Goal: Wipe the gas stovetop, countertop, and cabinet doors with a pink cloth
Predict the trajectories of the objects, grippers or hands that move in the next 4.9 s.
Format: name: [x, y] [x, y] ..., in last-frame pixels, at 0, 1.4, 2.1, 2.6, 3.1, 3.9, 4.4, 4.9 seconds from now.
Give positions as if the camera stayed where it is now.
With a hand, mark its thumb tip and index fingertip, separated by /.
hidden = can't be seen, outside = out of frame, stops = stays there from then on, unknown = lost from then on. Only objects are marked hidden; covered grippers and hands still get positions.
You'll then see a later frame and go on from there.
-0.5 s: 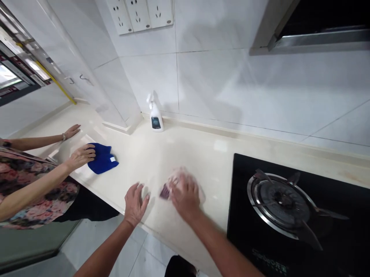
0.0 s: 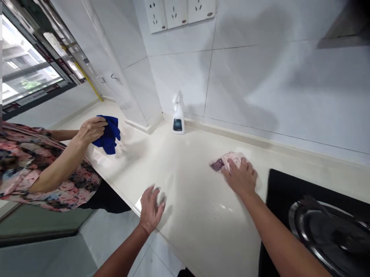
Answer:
pink cloth: [230, 163] [242, 187] outside [184, 205] [157, 214] [136, 192] [220, 259] [150, 203]
left hand: [162, 202]/[160, 191] [161, 199]/[160, 193] [163, 201]/[164, 194] [169, 217]/[172, 202] [168, 230]/[168, 209] [143, 200]/[144, 188] outside [144, 221]/[153, 218]
right hand: [223, 168]/[228, 161] [232, 191]/[238, 181] outside [165, 208]/[172, 193] [246, 261]/[250, 250] [254, 267]/[264, 259] [262, 273]/[263, 256] [262, 273]/[263, 257]

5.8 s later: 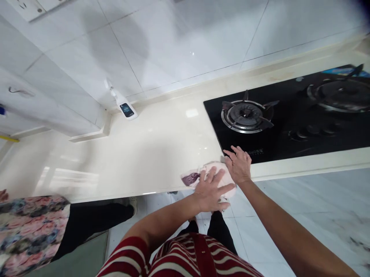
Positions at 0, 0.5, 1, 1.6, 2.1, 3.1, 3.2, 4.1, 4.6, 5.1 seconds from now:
pink cloth: [209, 180] [205, 181] [205, 179] [205, 180] [208, 175] [169, 182] [170, 181] [253, 171] [256, 173] [164, 186]
left hand: [227, 205]/[231, 184] [173, 188]/[175, 181] [166, 182]/[166, 175] [166, 183]/[165, 176] [165, 183]/[165, 176] [156, 177]/[157, 170] [156, 177]/[157, 169] [164, 174]/[166, 168] [171, 188]/[174, 180] [146, 208]/[149, 199]
right hand: [226, 157]/[224, 152] [213, 171]/[211, 167] [191, 193]/[183, 191] [192, 192]/[186, 191] [197, 179]/[194, 176] [162, 196]/[156, 192] [163, 195]/[157, 191] [250, 183]/[242, 175] [250, 183]/[240, 176] [152, 196]/[146, 191]

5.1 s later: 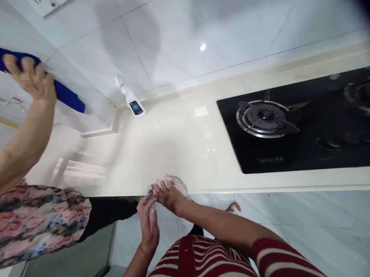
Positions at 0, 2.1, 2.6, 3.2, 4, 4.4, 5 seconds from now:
pink cloth: [171, 187] outside [302, 154] [270, 154] [305, 146] [297, 136] [306, 118]
left hand: [152, 210]/[156, 201] [232, 167]/[228, 159] [234, 167]/[231, 160] [233, 169]/[230, 159] [232, 168]/[230, 160] stops
right hand: [158, 196]/[152, 191] outside [300, 161]/[297, 155] [255, 162]/[260, 148] [300, 158]/[303, 144] [290, 127]/[290, 124] [331, 97]/[320, 97]

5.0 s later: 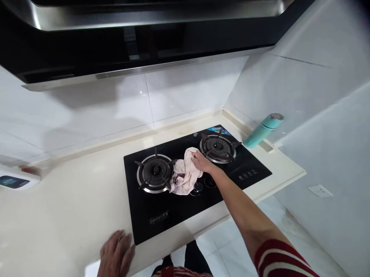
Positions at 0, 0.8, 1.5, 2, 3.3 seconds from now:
pink cloth: [186, 172] [191, 176] [188, 168] [189, 175] [196, 170]
right hand: [192, 158]/[190, 156] [208, 190]/[206, 195] [202, 171]/[201, 175] [200, 189]/[195, 182] [207, 170]/[203, 171]

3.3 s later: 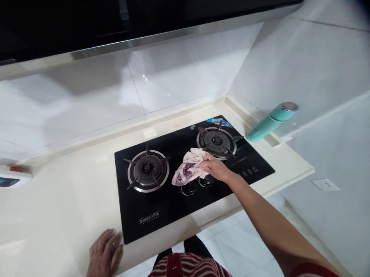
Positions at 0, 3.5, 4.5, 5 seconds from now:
pink cloth: [191, 167] [201, 213] [298, 162] [270, 186]
left hand: [118, 247]/[118, 235] [123, 239]/[125, 229] unknown
right hand: [202, 168]/[199, 168] [186, 208]/[192, 207] [304, 155]/[310, 157] unknown

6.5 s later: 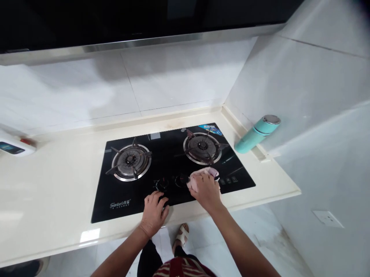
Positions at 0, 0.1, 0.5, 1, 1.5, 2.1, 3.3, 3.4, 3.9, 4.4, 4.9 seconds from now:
pink cloth: [202, 180] [200, 188] [188, 180] [198, 178] [218, 192] [201, 193] [258, 204] [267, 193] [266, 172] [254, 169] [241, 163]
left hand: [166, 206]/[168, 200] [167, 205]/[168, 200] [167, 206]/[169, 201] [167, 207]/[168, 201] [167, 207]/[168, 201] [166, 205]/[169, 201] [149, 207]/[149, 203] stops
right hand: [193, 190]/[194, 178] [195, 198]/[193, 187] [183, 176]/[184, 170] [195, 178]/[191, 169] [215, 185]/[219, 171] [196, 198]/[194, 186] [258, 194]/[259, 187] [268, 181]/[272, 176] [258, 169]/[261, 165] [248, 167]/[247, 161] [236, 162]/[238, 154]

